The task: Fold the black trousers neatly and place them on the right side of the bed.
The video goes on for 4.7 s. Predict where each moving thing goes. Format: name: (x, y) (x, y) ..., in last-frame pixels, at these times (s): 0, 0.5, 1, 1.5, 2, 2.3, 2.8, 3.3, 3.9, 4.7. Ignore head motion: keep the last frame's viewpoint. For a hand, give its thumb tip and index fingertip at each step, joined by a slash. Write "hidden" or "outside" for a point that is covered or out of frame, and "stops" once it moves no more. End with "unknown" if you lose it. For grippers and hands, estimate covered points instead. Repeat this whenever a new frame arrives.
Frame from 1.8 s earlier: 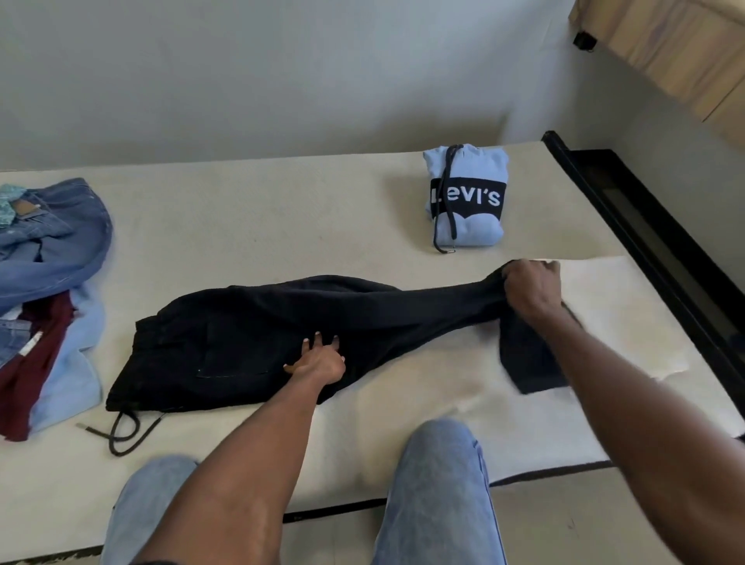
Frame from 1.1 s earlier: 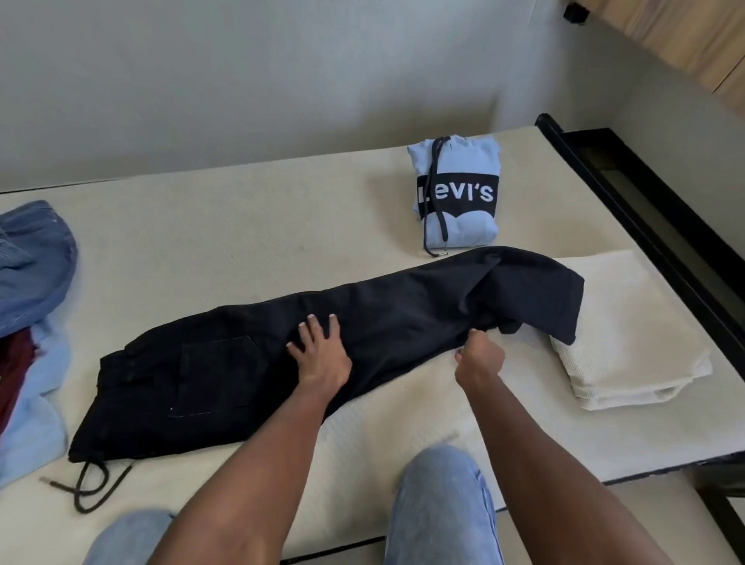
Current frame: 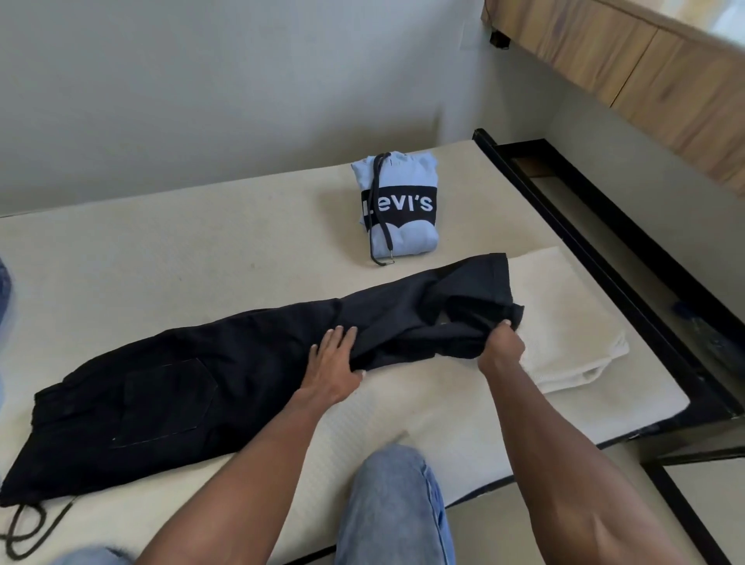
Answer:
black trousers: (279, 361) (291, 363) (284, 362) (286, 359) (301, 341) (299, 336) (302, 337) (309, 339) (299, 344) (202, 362)
left hand: (363, 368)/(349, 325) (377, 358)/(364, 334) (386, 361)/(369, 328) (450, 315)/(438, 286) (450, 265)/(452, 262) (450, 274)/(448, 253) (478, 257)/(477, 255) (494, 305)/(501, 289) (431, 307)/(437, 291) (373, 238)/(382, 263)
right hand: (501, 319)/(494, 329) (479, 290)/(482, 304) (537, 262)/(525, 268) (499, 319)/(508, 312) (518, 292)/(521, 290) (513, 260)/(517, 273) (500, 284)/(499, 279) (537, 240)/(530, 268) (548, 284)/(545, 286) (359, 276)/(364, 274)

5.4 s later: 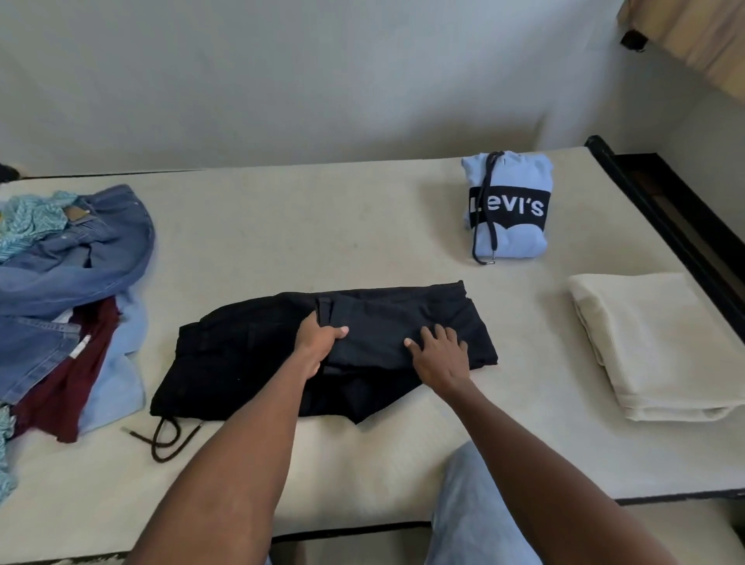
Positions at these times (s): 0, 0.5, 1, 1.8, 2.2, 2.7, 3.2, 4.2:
black trousers: (338, 350) (329, 341) (327, 326) (336, 335) (324, 338) (331, 349) (336, 351) (247, 358)
left hand: (348, 333)/(338, 320) (449, 294)/(452, 299) (456, 272)/(448, 276) (362, 350)/(349, 327) (331, 348)/(310, 359) (329, 332)/(322, 334) (330, 327)/(334, 332) (178, 342)/(161, 324)
right hand: (412, 338)/(422, 342) (488, 354)/(488, 354) (488, 356)/(487, 357) (414, 339)/(420, 318) (460, 342)/(480, 321) (454, 348)/(487, 332) (456, 316)/(465, 314) (251, 360)/(269, 329)

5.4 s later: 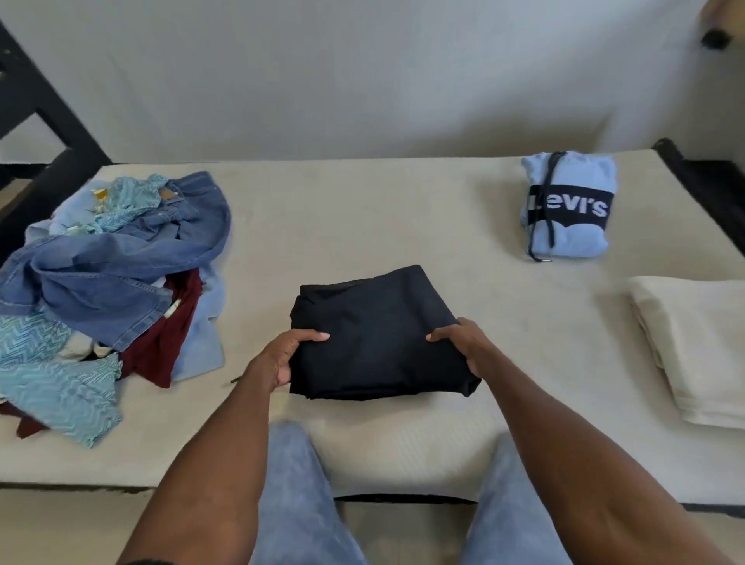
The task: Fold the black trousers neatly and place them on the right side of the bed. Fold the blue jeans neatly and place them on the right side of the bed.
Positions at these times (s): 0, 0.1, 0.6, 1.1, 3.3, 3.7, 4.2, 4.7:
black trousers: (378, 338) (433, 334) (698, 321) (705, 342) hidden (680, 338) stops
blue jeans: (122, 256) (122, 256) hidden hidden (290, 290) (382, 326) (385, 337) (383, 340)
left hand: (333, 341)/(333, 338) (394, 342)/(392, 337) (713, 310)/(699, 306) (653, 361)/(638, 330) (395, 370)/(401, 371) (314, 323)/(289, 315) (289, 312)/(288, 315) (312, 279)/(300, 285)
right hand: (428, 340)/(439, 332) (496, 342)/(501, 332) outside (743, 371)/outside (358, 291)/(361, 290) (502, 319)/(509, 311) (435, 278)/(448, 279) (383, 250)/(401, 262)

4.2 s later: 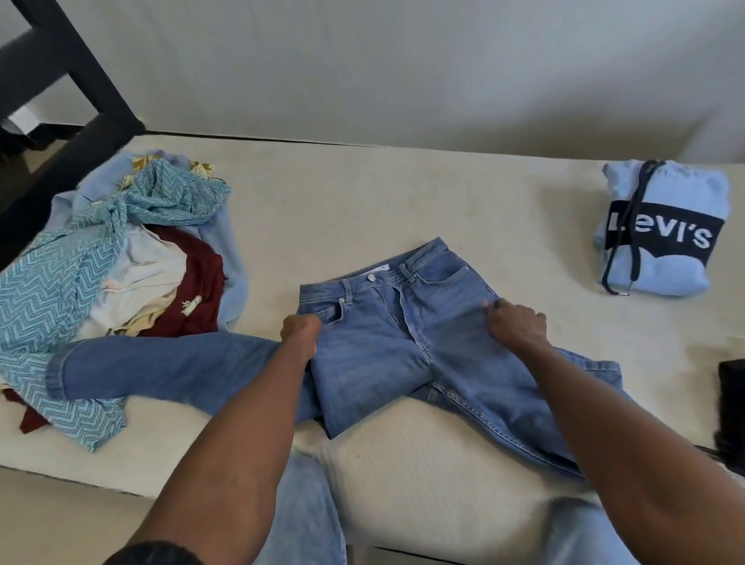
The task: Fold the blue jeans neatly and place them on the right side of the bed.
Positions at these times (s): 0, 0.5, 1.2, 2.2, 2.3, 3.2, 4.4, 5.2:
blue jeans: (413, 350) (411, 350) (459, 345) (454, 391) (452, 390) (491, 301) (512, 316) (574, 312)
left hand: (315, 324)/(312, 325) (345, 291)/(330, 296) (445, 192)/(438, 215) (443, 170)/(460, 169) (481, 170)/(505, 160) (528, 67)/outside (271, 146)/(237, 129) (293, 265)/(283, 283)
right hand: (487, 304)/(501, 305) (430, 266)/(449, 282) (506, 220)/(509, 214) (416, 318)/(460, 265) (457, 298)/(485, 259) (498, 279)/(531, 266) (643, 312)/(618, 287) (678, 167)/(665, 167)

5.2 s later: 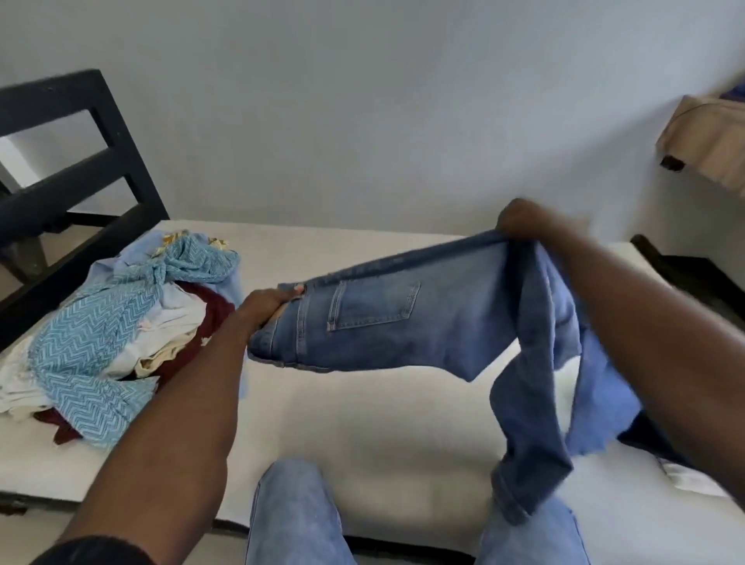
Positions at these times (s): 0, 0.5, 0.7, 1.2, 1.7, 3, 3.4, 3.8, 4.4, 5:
blue jeans: (477, 309) (453, 363) (443, 366) (403, 366) (405, 375) (416, 369) (418, 368) (401, 368) (366, 377) (342, 385)
left hand: (306, 286)/(295, 305) (303, 378)/(271, 402) (290, 385)/(273, 394) (228, 378)/(216, 365) (341, 386)/(332, 366) (388, 367)/(375, 360) (256, 382)/(231, 419) (233, 369)/(222, 372) (319, 392)/(312, 384) (419, 391)/(427, 364)
right hand: (513, 228)/(511, 229) (409, 382)/(410, 379) (393, 389)/(401, 380) (365, 394)/(367, 400) (417, 395)/(414, 393) (551, 366)/(548, 353) (379, 389)/(383, 373) (361, 388)/(375, 369) (365, 383)/(371, 379) (524, 427)/(534, 412)

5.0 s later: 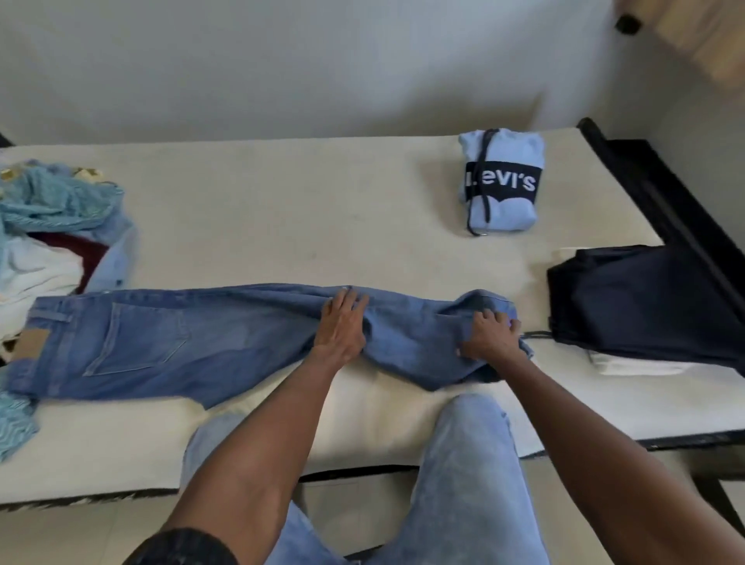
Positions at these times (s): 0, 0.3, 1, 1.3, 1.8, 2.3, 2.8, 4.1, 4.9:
blue jeans: (268, 332) (271, 329) (278, 330) (277, 329) (278, 332) (275, 323) (280, 334) (300, 323) (298, 326)
left hand: (357, 324)/(363, 293) (369, 300)/(372, 295) (381, 339)/(338, 313) (374, 295)/(361, 289) (401, 260)/(405, 257) (400, 227)/(400, 229) (461, 204)/(466, 218) (513, 238)/(505, 214) (449, 318)/(439, 310)
right hand: (467, 344)/(476, 326) (514, 279)/(517, 274) (517, 295)/(518, 295) (511, 266)/(515, 275) (494, 306)/(501, 313) (482, 297)/(487, 309) (547, 315)/(545, 309) (501, 314)/(509, 318) (529, 308)/(527, 311)

